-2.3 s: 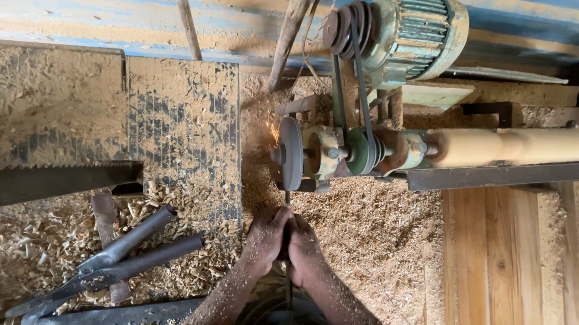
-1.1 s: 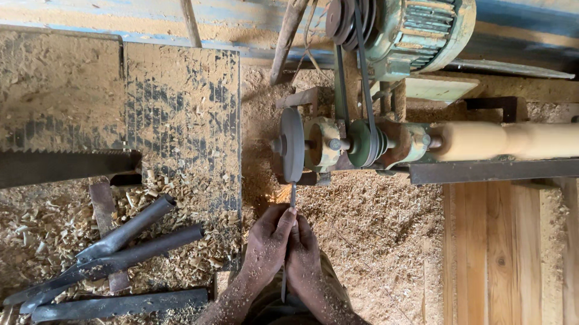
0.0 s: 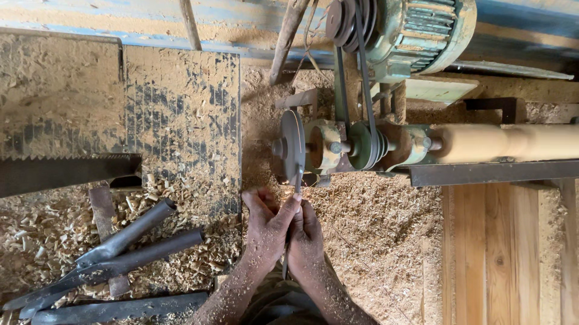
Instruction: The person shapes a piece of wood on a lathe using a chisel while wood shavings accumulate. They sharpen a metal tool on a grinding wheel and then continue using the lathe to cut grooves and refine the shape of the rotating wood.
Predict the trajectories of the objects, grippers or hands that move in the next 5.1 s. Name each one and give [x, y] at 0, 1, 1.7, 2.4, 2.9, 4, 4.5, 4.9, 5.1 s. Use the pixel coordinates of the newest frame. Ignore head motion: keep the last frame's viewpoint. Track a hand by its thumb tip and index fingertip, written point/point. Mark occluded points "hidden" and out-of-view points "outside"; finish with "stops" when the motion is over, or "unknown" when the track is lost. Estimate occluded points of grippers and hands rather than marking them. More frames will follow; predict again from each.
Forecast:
flat metal chisel: [292, 221] [291, 244] [387, 227] [463, 228] [487, 190] [488, 175] [505, 180] [499, 178] [497, 177]
left hand: [293, 199]/[269, 196] [288, 210]/[296, 219] [379, 221]/[377, 212] [456, 191]/[452, 204] [484, 176]/[484, 177] [484, 162]/[492, 171] [506, 168]/[506, 174] [497, 167]/[497, 168] [498, 166]/[501, 172]
right hand: [298, 206]/[286, 213] [294, 221]/[283, 232] [383, 232]/[387, 226] [470, 246]/[454, 247] [501, 207]/[483, 194] [502, 191]/[477, 191] [522, 191]/[496, 197] [518, 190]/[496, 197] [514, 191]/[497, 205]

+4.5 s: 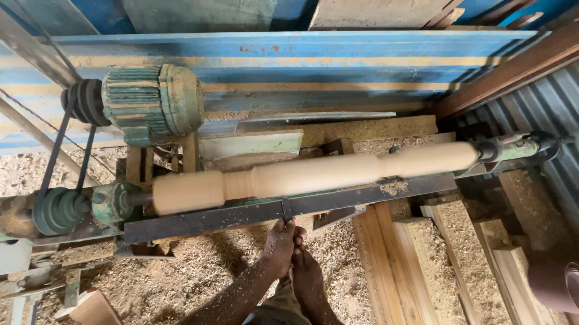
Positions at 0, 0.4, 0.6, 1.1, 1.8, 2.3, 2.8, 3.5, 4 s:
flat metal chisel: [291, 235] [285, 234] [280, 233] [277, 232] [290, 230] [283, 232] [281, 233] [274, 236] [293, 232]
left hand: [292, 222]/[298, 228] [284, 222]/[292, 222] [283, 221]/[291, 227] [277, 220]/[287, 230] [294, 219]/[298, 226] [284, 222]/[292, 231] [281, 222]/[290, 233] [276, 219]/[285, 228] [296, 217]/[303, 224]
right hand: [298, 247]/[289, 254] [293, 246]/[287, 255] [291, 247]/[282, 264] [287, 242]/[280, 261] [297, 245]/[289, 256] [292, 239]/[284, 251] [289, 241]/[283, 266] [282, 245]/[274, 261] [301, 244]/[293, 263]

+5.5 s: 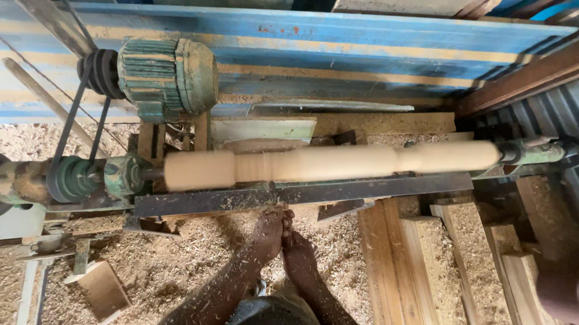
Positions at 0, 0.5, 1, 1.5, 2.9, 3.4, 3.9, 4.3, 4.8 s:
flat metal chisel: [280, 219] [296, 223] [292, 218] [291, 217] [276, 218] [282, 221] [290, 217] [290, 218] [286, 217]
left hand: [281, 211]/[289, 216] [294, 209]/[302, 215] [295, 207]/[305, 215] [292, 206]/[305, 218] [276, 205]/[288, 218] [283, 207]/[291, 214] [295, 205]/[302, 211] [291, 204]/[302, 215] [288, 205]/[299, 217]
right hand: [287, 232]/[284, 242] [299, 234]/[290, 247] [296, 233]/[292, 240] [297, 231]/[290, 246] [283, 229]/[274, 245] [289, 233]/[280, 250] [296, 232]/[288, 244] [295, 232]/[287, 239] [290, 233]/[282, 238]

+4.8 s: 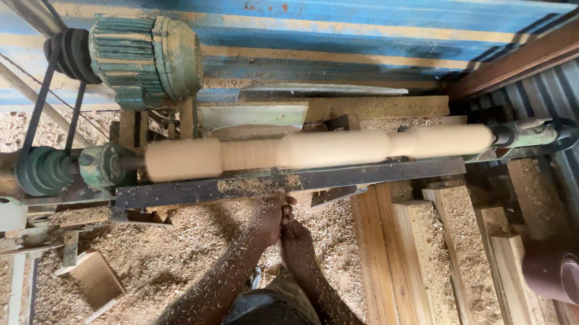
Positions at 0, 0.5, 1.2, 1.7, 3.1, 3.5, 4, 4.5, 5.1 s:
flat metal chisel: [280, 208] [276, 208] [270, 209] [268, 208] [273, 209] [267, 212] [254, 212] [249, 215] [283, 213]
left hand: [282, 194]/[293, 207] [278, 192]/[289, 205] [272, 194]/[284, 208] [269, 194]/[280, 207] [276, 195]/[286, 209] [269, 197]/[277, 211] [254, 196]/[264, 212] [249, 199]/[259, 213] [287, 197]/[295, 204]
right hand: [284, 224]/[276, 229] [283, 220]/[275, 224] [275, 219]/[270, 233] [273, 220]/[267, 233] [276, 231]/[280, 221] [279, 226]/[285, 220] [262, 231]/[269, 218] [251, 233]/[250, 236] [290, 225]/[284, 233]

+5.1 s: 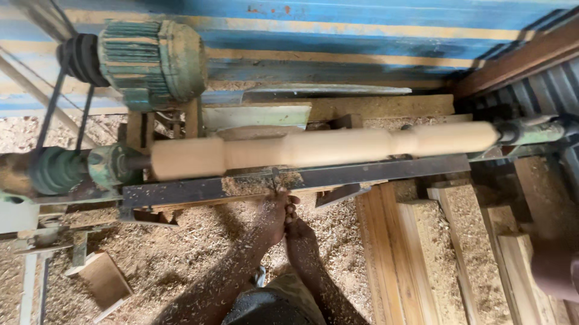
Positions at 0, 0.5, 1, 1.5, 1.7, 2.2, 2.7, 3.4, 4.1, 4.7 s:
flat metal chisel: [282, 209] [317, 202] [309, 200] [306, 202] [302, 203] [321, 201] [316, 200] [300, 202] [297, 200] [308, 199]
left hand: [286, 193]/[294, 200] [318, 188]/[327, 199] [310, 185]/[317, 199] [305, 188]/[314, 197] [304, 188]/[311, 198] [324, 186]/[329, 189] [317, 186]/[324, 193] [301, 186]/[307, 198] [295, 183]/[304, 198] [310, 185]/[315, 191]
right hand: [289, 220]/[283, 229] [326, 212]/[317, 220] [319, 208]/[311, 220] [313, 213]/[309, 227] [313, 209]/[307, 229] [328, 212]/[321, 228] [323, 211]/[315, 220] [308, 209]/[304, 228] [308, 208]/[297, 223] [317, 210]/[307, 220]

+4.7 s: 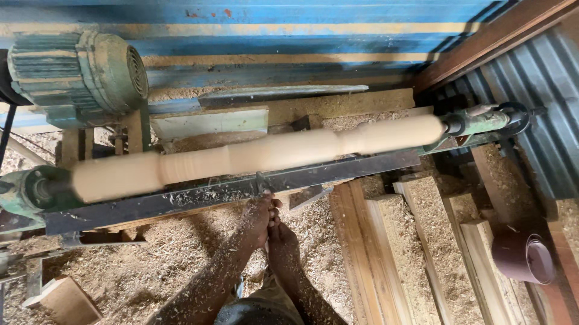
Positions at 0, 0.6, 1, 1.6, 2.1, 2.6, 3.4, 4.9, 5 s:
flat metal chisel: [267, 210] [276, 209] [269, 209] [260, 210] [250, 212] [248, 213] [267, 209] [261, 211] [259, 212]
left hand: [268, 195]/[275, 200] [279, 195]/[286, 205] [269, 193]/[280, 204] [260, 198]/[271, 208] [252, 200]/[261, 208] [249, 199]/[261, 211] [270, 195]/[280, 204] [261, 198]/[274, 210] [258, 198]/[271, 209]
right hand: [274, 222]/[266, 232] [278, 226]/[276, 219] [273, 219]/[266, 230] [265, 221]/[261, 241] [255, 224]/[250, 240] [254, 222]/[248, 242] [273, 220]/[266, 234] [267, 222]/[264, 233] [264, 224]/[260, 231]

